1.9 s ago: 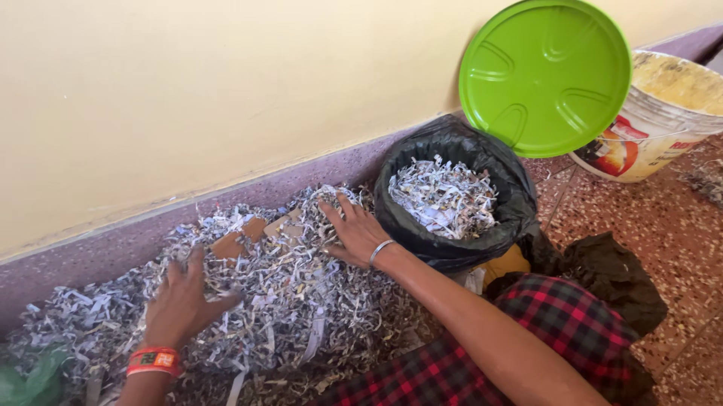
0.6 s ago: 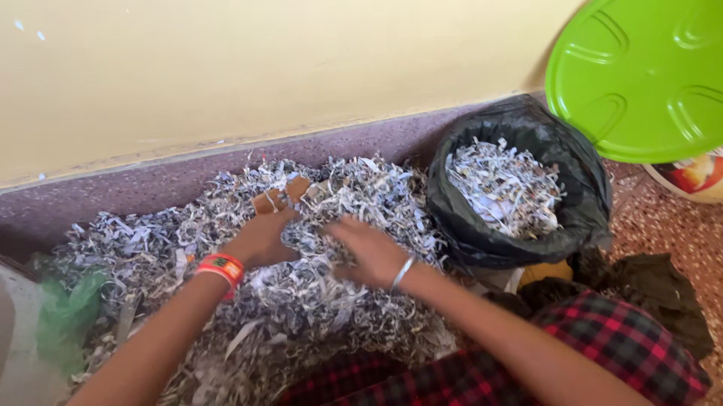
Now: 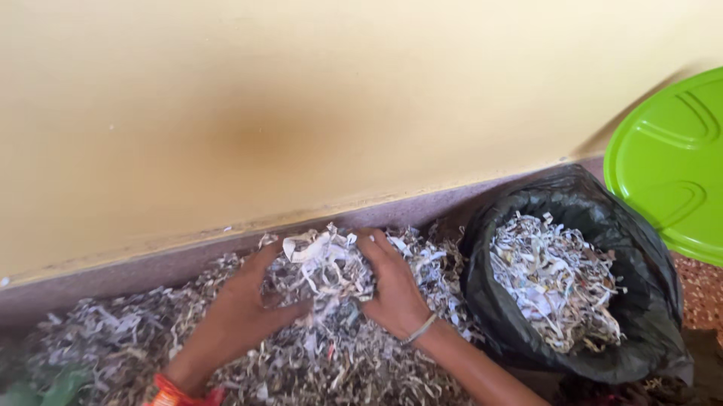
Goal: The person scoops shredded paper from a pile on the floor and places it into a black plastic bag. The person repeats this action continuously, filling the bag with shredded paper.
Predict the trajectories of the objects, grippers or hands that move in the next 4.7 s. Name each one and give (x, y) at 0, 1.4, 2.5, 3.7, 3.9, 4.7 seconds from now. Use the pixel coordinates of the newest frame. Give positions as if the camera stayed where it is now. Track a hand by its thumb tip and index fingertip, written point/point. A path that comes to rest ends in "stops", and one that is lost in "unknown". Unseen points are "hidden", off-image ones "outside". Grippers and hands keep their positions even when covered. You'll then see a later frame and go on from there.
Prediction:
bunch of shredded paper: (321, 268) (317, 271) (336, 251) (626, 226) (710, 202) (514, 271)
left hand: (308, 305)/(285, 240) (313, 329)/(317, 296) (314, 290)/(332, 252) (589, 249)/(601, 215) (664, 217)/(695, 181) (512, 253)/(505, 217)
right hand: (360, 297)/(350, 239) (359, 322)/(328, 271) (406, 273)/(363, 245) (673, 234)/(666, 206) outside (521, 300)/(503, 272)

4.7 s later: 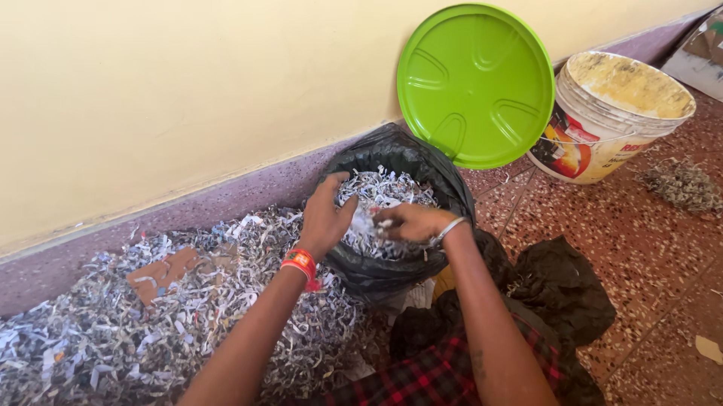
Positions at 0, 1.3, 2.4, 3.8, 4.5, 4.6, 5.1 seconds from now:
bunch of shredded paper: hidden hidden hidden hidden (187, 228) (178, 215) (235, 275)
left hand: (355, 199)/(346, 174) (349, 247)/(344, 224) (369, 250)/(368, 230) (222, 326)/(206, 274) (162, 231)/(159, 216) (143, 220)/(138, 203) (238, 310)/(226, 262)
right hand: (386, 240)/(374, 224) (389, 258)/(369, 222) (389, 265)/(378, 239) (259, 294)/(246, 243) (234, 228)/(230, 214) (234, 220)/(234, 206) (262, 295)/(248, 245)

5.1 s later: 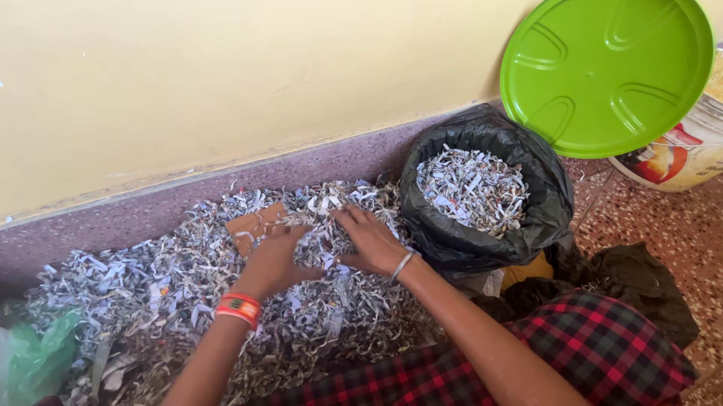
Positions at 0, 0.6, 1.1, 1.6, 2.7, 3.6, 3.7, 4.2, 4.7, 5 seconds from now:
bunch of shredded paper: (320, 239) (309, 204) (315, 155) (289, 198) (342, 170) (525, 116) (529, 124) (456, 189) hidden hidden
left hand: (319, 273)/(312, 225) (294, 209)/(295, 188) (276, 180)/(275, 156) (283, 200)/(283, 181) (310, 182)/(308, 156) (475, 128)/(474, 115) (489, 134)/(487, 112) (437, 190)/(438, 166) (435, 207)/(436, 193) (439, 207)/(441, 194)
right hand: (342, 263)/(335, 212) (346, 223)/(337, 206) (346, 164)/(342, 137) (334, 280)/(325, 220) (390, 176)/(382, 144) (584, 127)/(592, 100) (575, 129)/(577, 112) (467, 213)/(467, 181) (449, 244)/(434, 214) (440, 244)/(436, 238)

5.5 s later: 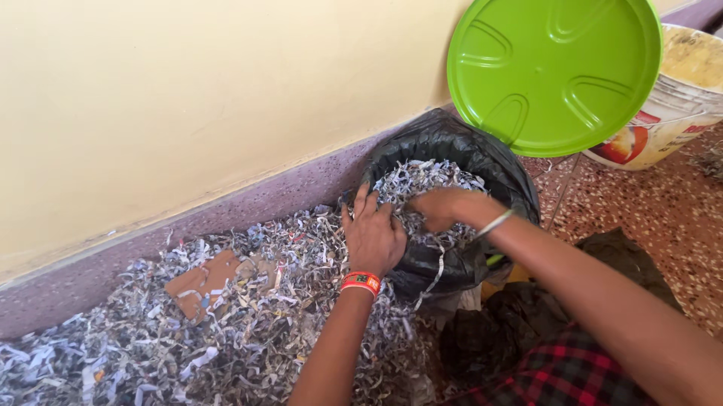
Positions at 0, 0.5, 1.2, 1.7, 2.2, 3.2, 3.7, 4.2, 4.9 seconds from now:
bunch of shredded paper: hidden hidden hidden hidden hidden hidden (227, 292) (216, 275) (275, 188)
left hand: (394, 220)/(389, 214) (393, 217)/(393, 204) (398, 216)/(395, 207) (394, 217)/(391, 210) (333, 246)/(312, 206) (210, 348)/(163, 293) (221, 308)/(219, 292) (208, 293)/(209, 271) (238, 328)/(218, 304)
right hand: (429, 232)/(409, 213) (405, 239)/(389, 214) (425, 236)/(413, 185) (455, 227)/(456, 215) (448, 196)/(428, 171) (283, 321)/(266, 263) (286, 322)/(262, 294) (239, 272)/(225, 260) (300, 177)/(294, 164)

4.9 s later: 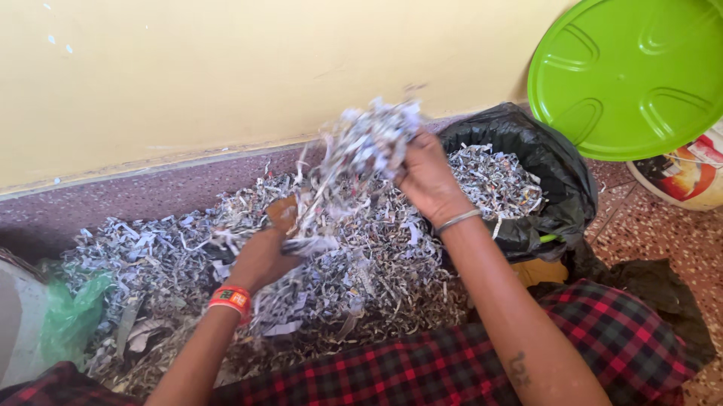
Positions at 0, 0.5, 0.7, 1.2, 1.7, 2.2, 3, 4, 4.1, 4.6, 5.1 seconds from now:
bunch of shredded paper: (361, 147) (295, 189) (311, 228) (313, 227) (316, 195) (324, 195) (373, 170) (342, 240) (340, 224) (353, 170) (384, 156)
left hand: (301, 261)/(287, 239) (242, 175)/(244, 168) (287, 241)/(278, 211) (294, 239)/(290, 211) (319, 219)/(315, 227) (293, 232)/(270, 186) (292, 268)/(293, 259) (330, 261)/(329, 248) (327, 245)/(325, 232) (316, 184)/(317, 167) (345, 156)/(349, 140)
right hand: (390, 139)/(387, 127) (367, 200)/(365, 178) (350, 256)/(346, 205) (343, 245)/(334, 226) (321, 226)/(318, 183) (344, 204)/(342, 162) (374, 179)/(370, 151) (367, 249)/(356, 238) (357, 239)/(352, 225) (374, 184)/(369, 155) (418, 173)/(415, 132)

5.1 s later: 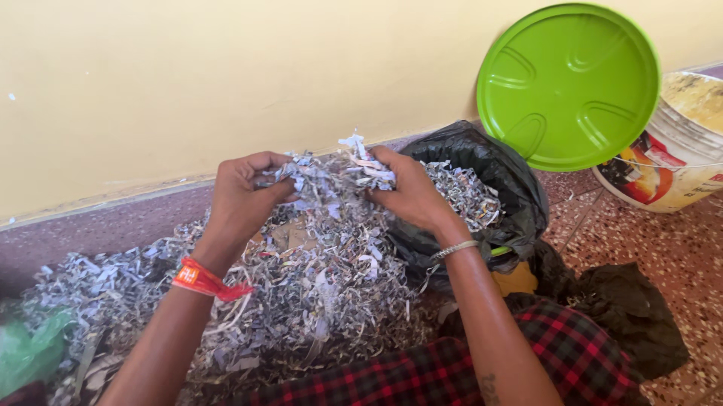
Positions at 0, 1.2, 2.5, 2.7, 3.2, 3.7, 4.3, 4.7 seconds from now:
bunch of shredded paper: (333, 180) (449, 190) hidden hidden hidden hidden hidden hidden
left hand: (295, 183)/(297, 167) (433, 180)/(434, 161) (418, 207)/(411, 177) (415, 207)/(409, 179) (414, 209)/(411, 182) (415, 208)/(412, 182) (408, 208)/(409, 184) (408, 209)/(409, 186)
right hand: (368, 194)/(362, 156) (464, 200)/(490, 165) (423, 227)/(432, 205) (424, 224)/(436, 188) (438, 200)/(437, 164) (461, 252)/(457, 207) (492, 208)/(496, 169) (494, 185)/(505, 166)

